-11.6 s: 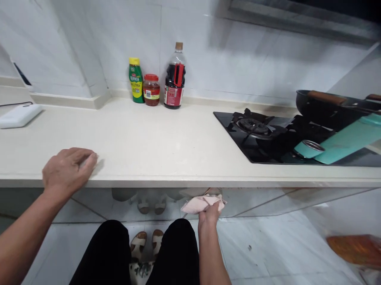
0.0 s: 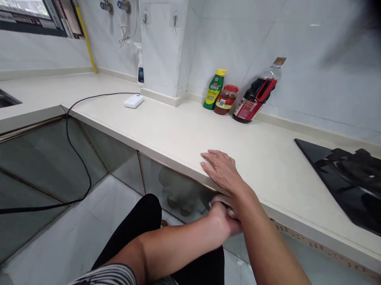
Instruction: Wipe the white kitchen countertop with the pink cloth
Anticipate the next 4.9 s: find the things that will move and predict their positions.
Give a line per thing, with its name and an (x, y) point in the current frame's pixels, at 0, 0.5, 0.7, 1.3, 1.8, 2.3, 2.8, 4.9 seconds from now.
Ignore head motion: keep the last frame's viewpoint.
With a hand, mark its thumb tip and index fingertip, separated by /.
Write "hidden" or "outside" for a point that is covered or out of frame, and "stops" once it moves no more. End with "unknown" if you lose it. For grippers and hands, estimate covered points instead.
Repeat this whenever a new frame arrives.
pink cloth: hidden hidden hidden (240, 216) (205, 203) (181, 185) (216, 216) (218, 167)
right hand: (204, 163)/(201, 157) (212, 168)/(209, 160) (235, 168)/(234, 163) (234, 168)/(234, 162) (235, 168)/(234, 162) (228, 175)/(230, 163) (272, 174)/(262, 184) unknown

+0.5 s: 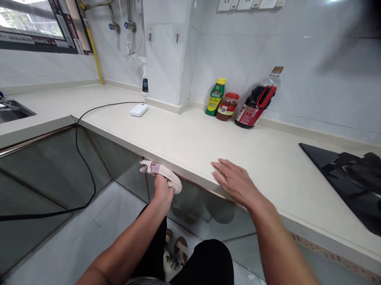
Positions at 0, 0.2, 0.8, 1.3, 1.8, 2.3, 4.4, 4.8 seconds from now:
pink cloth: hidden hidden (248, 223) (212, 210) (186, 191) (224, 223) (223, 172) (205, 169)
right hand: (217, 173)/(214, 166) (241, 173)/(238, 168) (240, 173)/(239, 167) (240, 173)/(238, 167) (234, 180)/(235, 168) (278, 179)/(269, 189) unknown

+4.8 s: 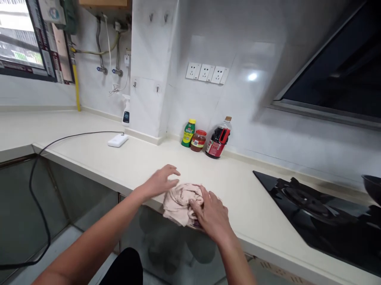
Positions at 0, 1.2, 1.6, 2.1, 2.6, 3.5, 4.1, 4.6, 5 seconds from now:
pink cloth: (186, 203) (288, 239) (222, 208) (272, 213) (262, 198) (249, 179) (179, 196) (270, 215) (185, 199)
left hand: (176, 181)/(179, 177) (162, 181)/(161, 175) (161, 181)/(160, 174) (161, 184)/(160, 176) (161, 184)/(161, 175) (161, 181)/(160, 176) stops
right hand: (192, 199)/(199, 187) (286, 239)/(290, 231) (229, 224)/(228, 211) (266, 220)/(269, 211) unknown

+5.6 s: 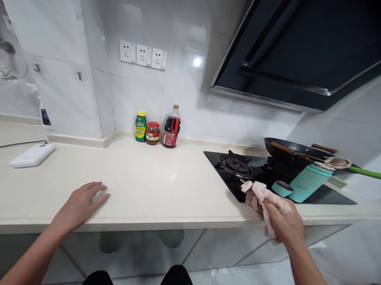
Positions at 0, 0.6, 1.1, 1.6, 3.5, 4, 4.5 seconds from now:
pink cloth: (265, 203) (220, 187) (266, 236) (246, 212) (116, 159) (99, 179) hidden
left hand: (107, 195)/(106, 190) (108, 195)/(106, 190) (107, 195)/(106, 190) (108, 195)/(107, 190) (87, 196)/(92, 192) (82, 193)/(85, 188) (65, 196)/(67, 192)
right hand: (265, 202)/(268, 200) (219, 195)/(220, 189) (267, 232)/(269, 225) (237, 212)/(237, 209) (107, 159)/(110, 153) (97, 182)/(94, 172) unknown

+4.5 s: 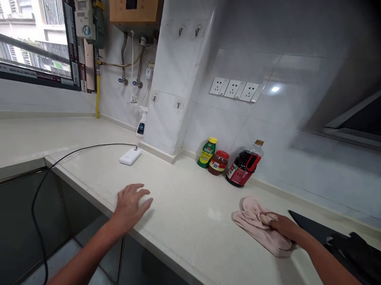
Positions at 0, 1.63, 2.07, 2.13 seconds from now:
pink cloth: hidden (252, 225) (259, 244) (238, 234)
left hand: (148, 199)/(149, 196) (139, 189)/(139, 189) (143, 190)/(143, 190) (143, 190)/(143, 190)

